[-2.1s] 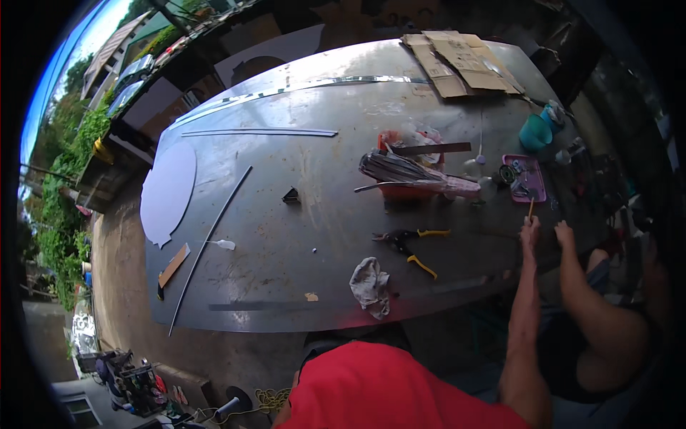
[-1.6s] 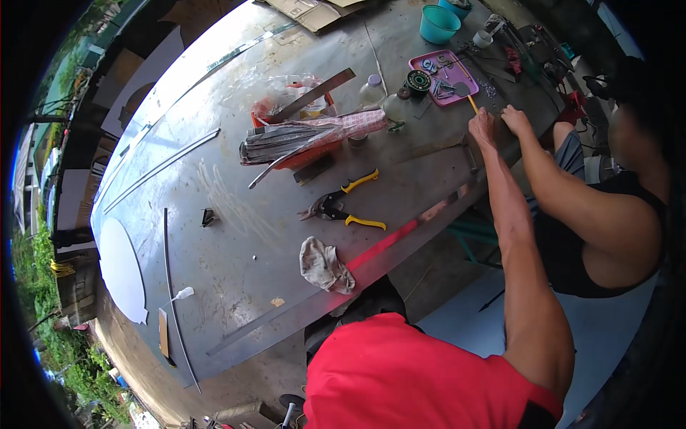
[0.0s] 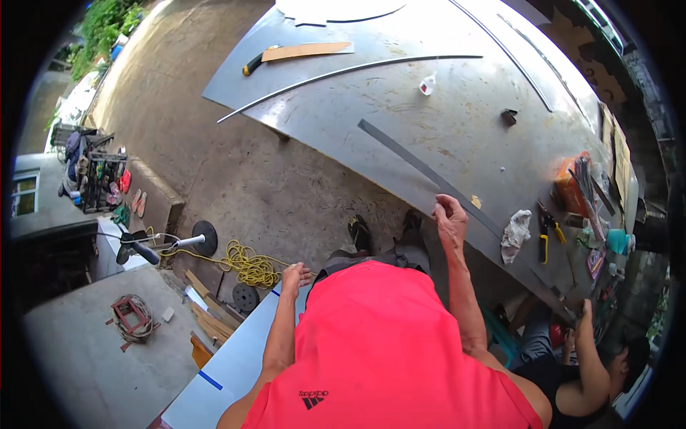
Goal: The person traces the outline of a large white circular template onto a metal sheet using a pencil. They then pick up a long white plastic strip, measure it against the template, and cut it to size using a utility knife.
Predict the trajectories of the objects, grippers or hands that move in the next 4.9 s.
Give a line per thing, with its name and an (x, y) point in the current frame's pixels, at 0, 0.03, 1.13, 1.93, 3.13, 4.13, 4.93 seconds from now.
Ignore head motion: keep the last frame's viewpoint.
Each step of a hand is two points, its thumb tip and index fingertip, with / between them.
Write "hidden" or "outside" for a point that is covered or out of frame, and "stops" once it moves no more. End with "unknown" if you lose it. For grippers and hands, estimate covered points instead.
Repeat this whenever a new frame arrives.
long white plastic strip: (343, 71) (343, 71) (350, 86) (276, 76) (272, 96) (222, 64) (260, 33)
left hand: (305, 264)/(309, 267) (301, 262)/(305, 264) (221, 127)/(229, 130) (169, 103)/(164, 105) (140, 145)/(141, 141) (132, 88)/(135, 85) (175, 7)/(179, 1)
right hand: (438, 205)/(438, 198) (435, 197)/(434, 191) (341, 107)/(339, 102) (320, 87)/(329, 85) (292, 46)/(290, 46) (212, 47)/(214, 34) (234, 7)/outside

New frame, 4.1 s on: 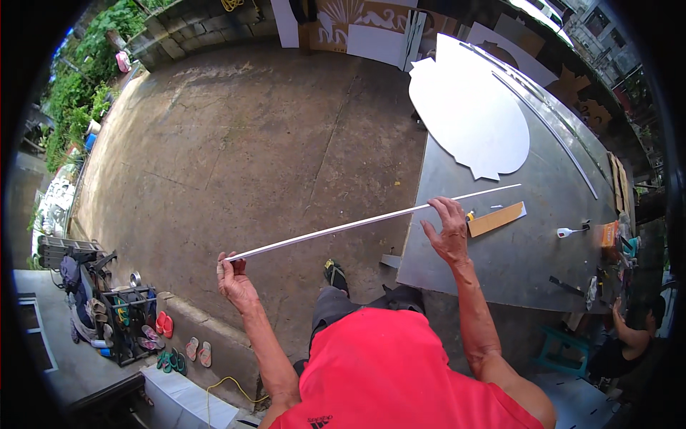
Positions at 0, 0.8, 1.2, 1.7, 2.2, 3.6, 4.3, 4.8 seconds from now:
long white plastic strip: (381, 218) (388, 129) (443, 140) (432, 160) (420, 163) (441, 113) (428, 113) (435, 119)
left hand: (223, 261)/(222, 252) (282, 106)/(282, 93) (295, 91)/(299, 86) (268, 99)/(271, 99) (272, 97)/(275, 96) (432, 60)/(435, 63) (438, 70)/(443, 74) (444, 81)/(448, 86)
right hand: (428, 221)/(433, 202) (434, 151)/(430, 133) (435, 132)/(433, 122) (427, 126)/(430, 123) (420, 130)/(422, 122) (440, 146)/(433, 148) (422, 135)/(413, 138) (428, 135)/(424, 137)

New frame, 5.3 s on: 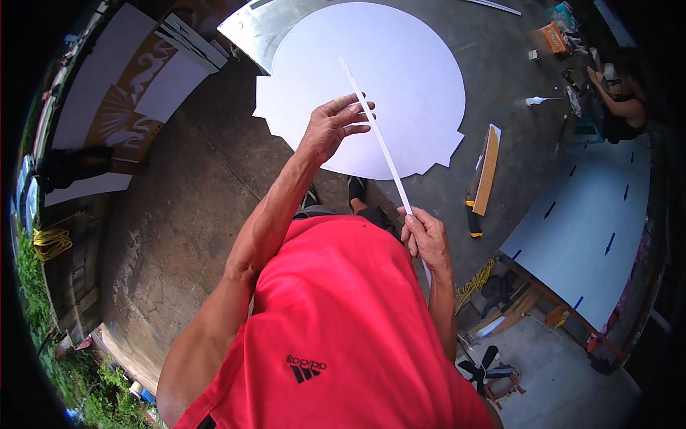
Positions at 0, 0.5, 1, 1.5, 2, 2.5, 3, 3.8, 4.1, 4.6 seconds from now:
long white plastic strip: (399, 184) (407, 160) (500, 150) (576, 194) (603, 243) (564, 202) (448, 138) (360, 100) (361, 102) (372, 103)
left hand: (355, 106)/(362, 97) (396, 111)/(403, 103) (434, 170)/(439, 159) (446, 242)/(454, 233) (457, 260)/(463, 254) (386, 133)/(387, 136) (271, 74)/(272, 64) (373, 104)/(370, 112) (374, 110)/(365, 115) (427, 159)/(438, 149)
right hand: (410, 217)/(401, 212) (413, 209)/(404, 202) (485, 183)/(472, 172) (585, 190)/(578, 177) (648, 238)/(646, 226) (614, 235)/(610, 227) (515, 179)/(510, 173) (448, 192)/(449, 191) (467, 218)/(473, 214) (464, 215)/(479, 211)

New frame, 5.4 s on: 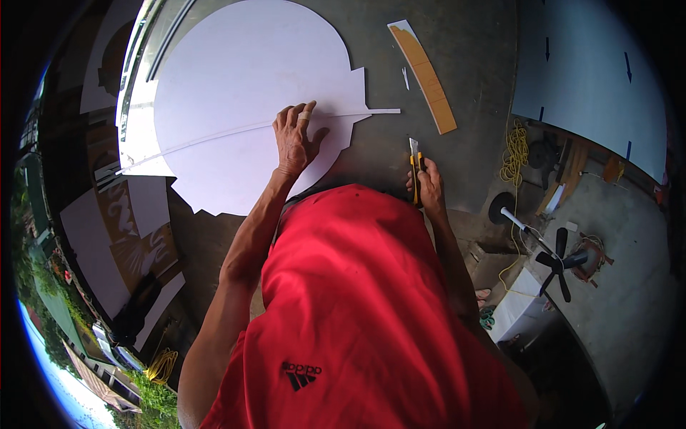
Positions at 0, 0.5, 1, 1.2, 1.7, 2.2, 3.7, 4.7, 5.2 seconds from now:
long white plastic strip: (252, 129) (252, 129) (273, 135) (286, 142) (297, 137) stops
yellow and black utility knife: (416, 169) (427, 154) (428, 142) (424, 146) (458, 129) (456, 130) (424, 140) (419, 134) (419, 136)
left hand: (326, 128)/(316, 101) (359, 126)/(363, 112) (390, 126)/(396, 118) (395, 132)/(399, 122) (402, 126)/(402, 118) (403, 126)/(402, 119) (408, 126)/(402, 122) stops
right hand: (422, 169)/(422, 157) (423, 152)/(425, 154) (419, 142)/(428, 137) (412, 153)/(423, 145) (441, 130)/(456, 124) (439, 129)/(455, 131) (414, 140)/(423, 144) (411, 146)/(418, 143) (412, 147)/(419, 146)

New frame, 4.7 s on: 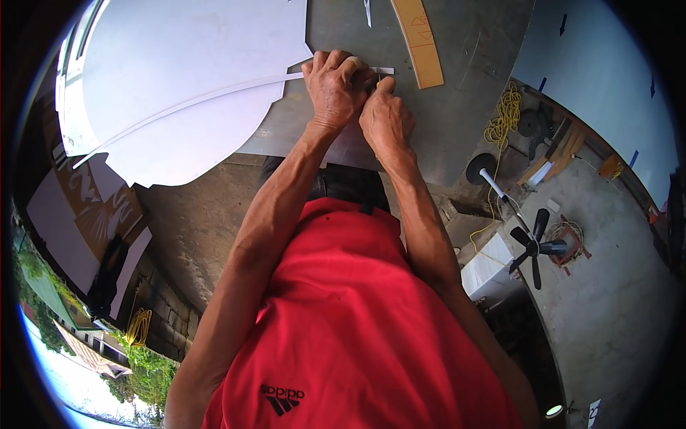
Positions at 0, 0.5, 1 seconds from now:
yellow and black utility knife: (379, 86) (380, 90) (385, 102)

